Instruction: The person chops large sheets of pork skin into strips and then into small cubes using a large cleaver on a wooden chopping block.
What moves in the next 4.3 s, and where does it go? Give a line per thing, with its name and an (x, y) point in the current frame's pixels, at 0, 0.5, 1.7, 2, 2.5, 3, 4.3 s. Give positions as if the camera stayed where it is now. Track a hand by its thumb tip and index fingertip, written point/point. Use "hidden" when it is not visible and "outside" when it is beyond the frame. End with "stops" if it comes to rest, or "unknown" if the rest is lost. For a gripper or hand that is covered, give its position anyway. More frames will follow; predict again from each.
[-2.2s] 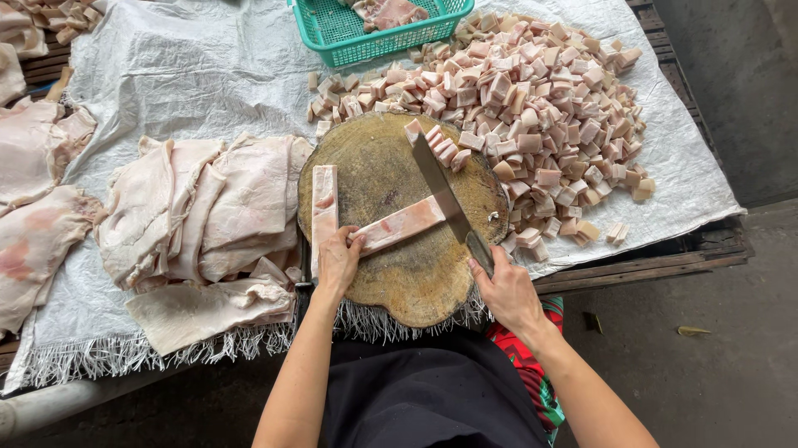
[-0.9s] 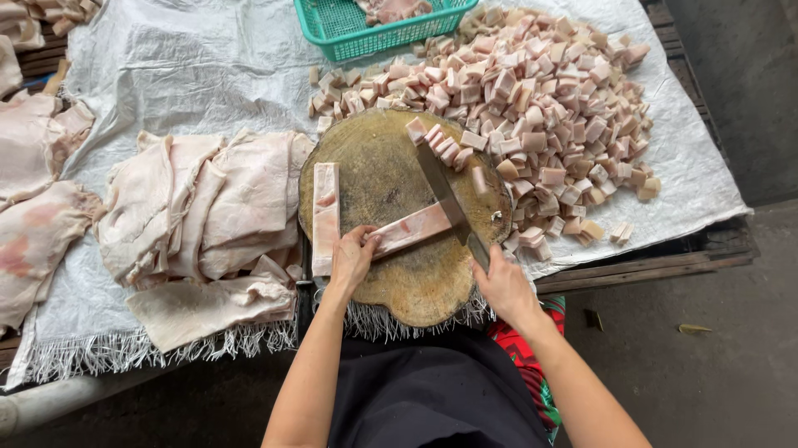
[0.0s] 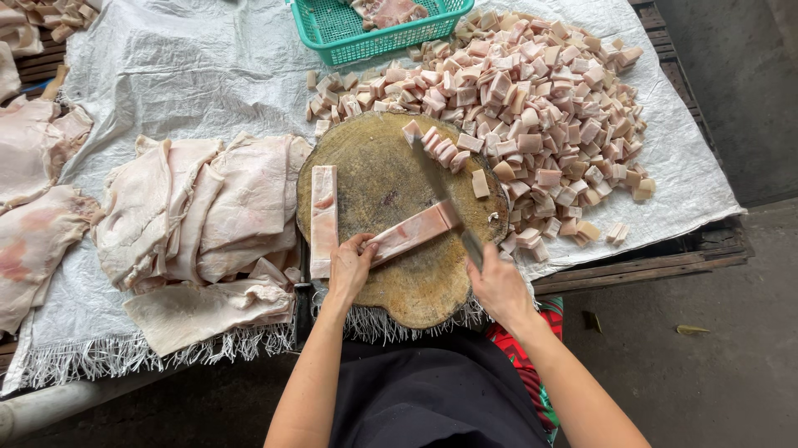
large steel cleaver: (446, 202) (468, 184) (439, 209) (451, 201) (443, 211) (432, 215) (456, 205)
strip of pork skin: (409, 233) (409, 232) (404, 239) (400, 245) (397, 239) (402, 234) (393, 240)
right hand: (469, 260)/(484, 254) (485, 244)/(491, 251) (462, 263)/(480, 254) (476, 260)/(485, 260) (471, 268)/(487, 266) (453, 266)/(472, 264) (475, 261)/(483, 268)

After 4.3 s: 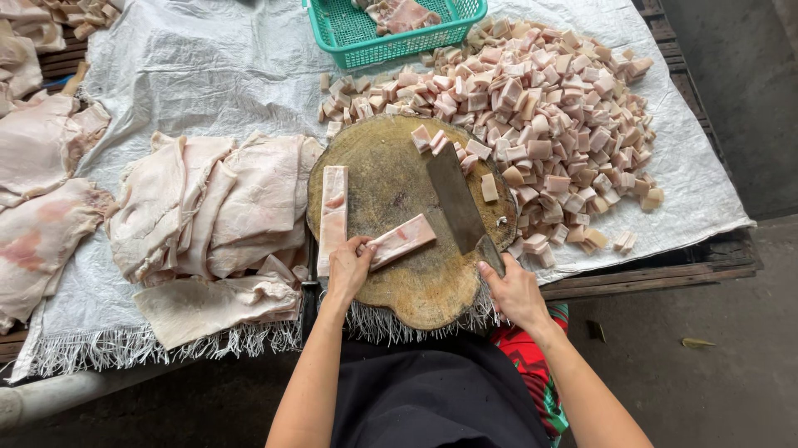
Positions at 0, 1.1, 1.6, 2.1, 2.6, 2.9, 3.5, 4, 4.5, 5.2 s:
large steel cleaver: (463, 208) (450, 178) (435, 215) (456, 153) (448, 218) (470, 165) (439, 235) (430, 211) (431, 165) (437, 228)
strip of pork skin: (399, 241) (416, 230) (407, 234) (421, 236) (415, 241) (420, 240) (413, 249) (403, 242) (415, 233) (402, 232)
left hand: (372, 247)/(370, 240) (395, 235)/(393, 227) (390, 238)/(389, 230) (402, 236)/(398, 229) (399, 238)/(397, 236) (400, 239)/(396, 235) (397, 241)/(393, 237) (387, 243)/(385, 238) (395, 231)/(394, 228) (393, 242)/(390, 244)
right hand: (481, 264)/(489, 271) (477, 253)/(489, 247) (463, 270)/(479, 271) (477, 254)/(489, 240) (476, 268)/(480, 276) (488, 256)/(502, 246) (469, 292)/(485, 287) (456, 269)/(466, 269) (458, 266)/(471, 257) (462, 289)/(470, 289)

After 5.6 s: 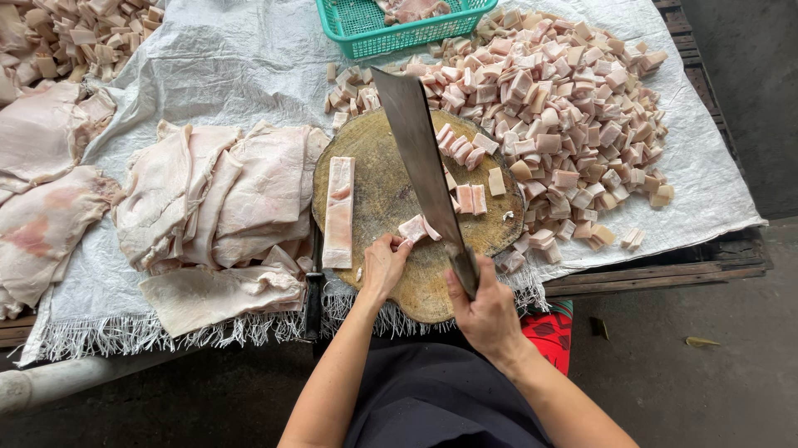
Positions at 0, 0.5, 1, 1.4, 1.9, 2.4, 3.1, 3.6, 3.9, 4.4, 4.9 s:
large steel cleaver: (421, 174) (440, 207) (498, 193) (424, 227) (455, 215) (466, 213) (430, 208) (456, 155) (428, 212) (462, 190) (437, 202)
strip of pork skin: (339, 212) (339, 212) (339, 212) (335, 213) (349, 202) (399, 234) (399, 235) (408, 229) (404, 234) (417, 225) (413, 227)
left hand: (407, 241)/(403, 245) (398, 240)/(394, 239) (437, 211)/(435, 161) (333, 227)/(309, 214) (352, 203)/(352, 199) (375, 244)/(369, 241) (370, 241)/(370, 237) (381, 237)/(382, 233) (381, 238)/(382, 233) (401, 225)/(398, 223) (401, 228)/(398, 226)
right hand: (450, 278)/(459, 265) (462, 268)/(466, 272) (504, 271)/(515, 264) (454, 280)/(469, 268) (475, 272)/(493, 265) (487, 273)/(498, 269) (451, 262)/(471, 255) (480, 245)/(493, 233) (448, 265)/(467, 260) (481, 251)/(495, 251) (458, 258)/(478, 253)

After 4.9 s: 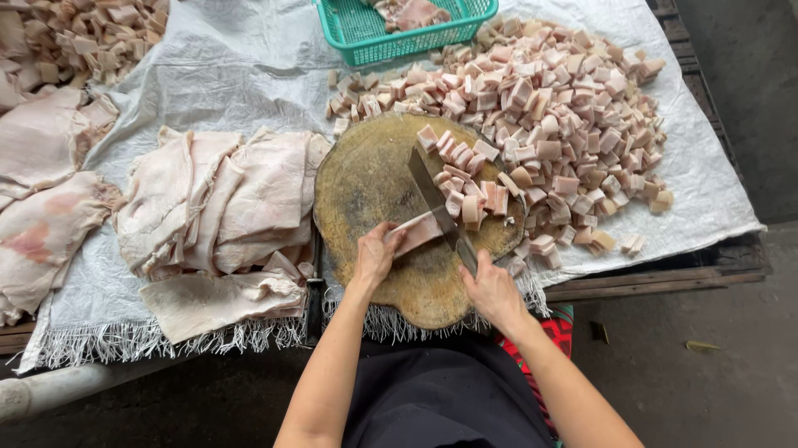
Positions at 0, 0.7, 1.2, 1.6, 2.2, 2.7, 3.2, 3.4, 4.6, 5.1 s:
large steel cleaver: (439, 208) (429, 185) (446, 220) (443, 175) (456, 207) (429, 218) (452, 207) (446, 168) (434, 202) (442, 157)
strip of pork skin: (415, 233) (414, 232) (405, 243) (413, 240) (403, 242) (413, 238) (415, 238) (417, 236) (400, 240) (418, 231)
left hand: (403, 233)/(400, 231) (398, 233)/(391, 231) (383, 239)/(381, 235) (389, 241)/(388, 234) (383, 240)/(382, 234) (399, 234)/(396, 231) (397, 236)/(395, 233) (396, 235)/(394, 232) (390, 235)/(393, 225) (403, 228)/(398, 226)
right hand: (460, 264)/(479, 259) (454, 263)/(465, 258) (465, 273)/(475, 270) (466, 265)/(478, 258) (480, 267)/(494, 269) (451, 276)/(469, 272) (474, 263)/(481, 266) (473, 261)/(487, 249) (455, 258)/(465, 262) (459, 259)/(473, 247)

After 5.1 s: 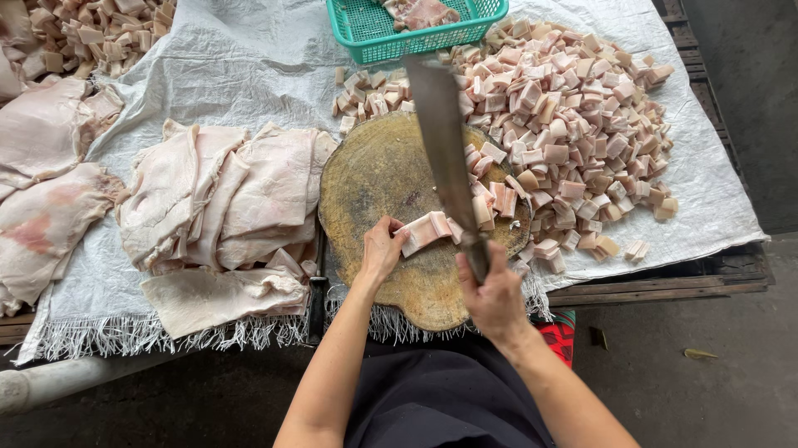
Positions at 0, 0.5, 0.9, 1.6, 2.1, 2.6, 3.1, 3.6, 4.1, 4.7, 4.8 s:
large steel cleaver: (446, 159) (440, 223) (441, 162) (441, 204) (407, 214) (511, 189) (550, 199) (590, 145) (595, 104) (565, 162) (563, 166)
bunch of pork skin cubes: (485, 187) (485, 187) (485, 187) (485, 187) (485, 187) (477, 184) (546, 113) (576, 44) (578, 22) hidden hidden
left hand: (405, 230)/(400, 228) (394, 229)/(396, 224) (378, 224)/(376, 213) (408, 245)/(400, 231) (406, 238)/(399, 225) (421, 228)/(410, 213) (509, 208)/(500, 148) (535, 115)/(568, 89) (539, 80)/(560, 65) (464, 118)/(429, 98) (497, 97)/(462, 78)
right hand: (462, 261)/(476, 250) (464, 280)/(473, 277) (456, 267)/(467, 255) (463, 263)/(475, 261) (436, 269)/(450, 270) (513, 262)/(523, 260) (535, 260)/(538, 270) (579, 198)/(590, 206) (587, 157)/(595, 166) (553, 216)/(557, 221) (553, 222)/(558, 226)

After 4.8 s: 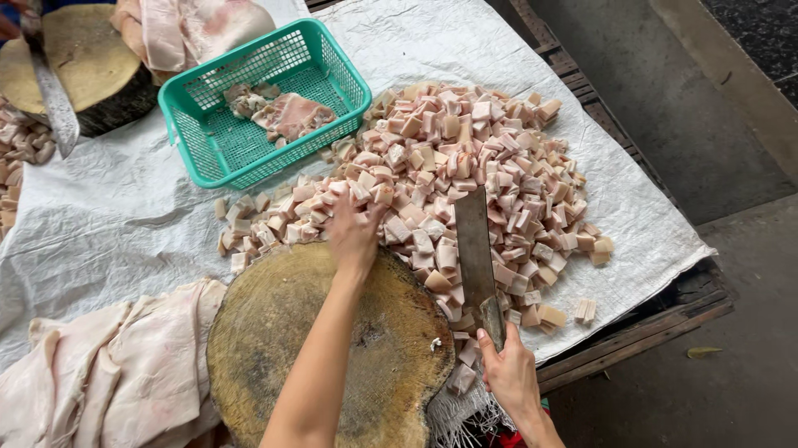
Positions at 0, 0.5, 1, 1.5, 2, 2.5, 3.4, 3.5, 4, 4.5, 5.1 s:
large steel cleaver: (476, 259) (508, 241) (537, 225) (341, 308) (352, 322) (357, 319) (397, 323) (403, 318) (405, 326) (369, 352) (351, 317)
sheet of pork skin: (156, 366) (156, 366) (156, 366) (156, 366) (163, 347) (126, 318) (334, 353) (336, 348) (345, 335) (329, 359) (334, 349)
left hand: (384, 205)/(346, 187) (477, 174)/(436, 163) (461, 166)/(469, 148) (260, 342)/(256, 328) (195, 391)/(148, 360) (66, 320)/(90, 294) (330, 329)/(317, 298) (305, 314)/(286, 289) (285, 359)/(283, 350) (264, 373)/(234, 351) (343, 335)/(324, 308)
right hand: (480, 333)/(490, 327) (504, 308)/(510, 313) (530, 296)/(549, 294) (372, 376)/(387, 374) (385, 388)/(404, 382) (387, 383)/(411, 370) (422, 397)/(442, 375) (426, 392)/(447, 375) (429, 409)/(446, 384) (406, 424)/(423, 403) (387, 386)/(402, 377)

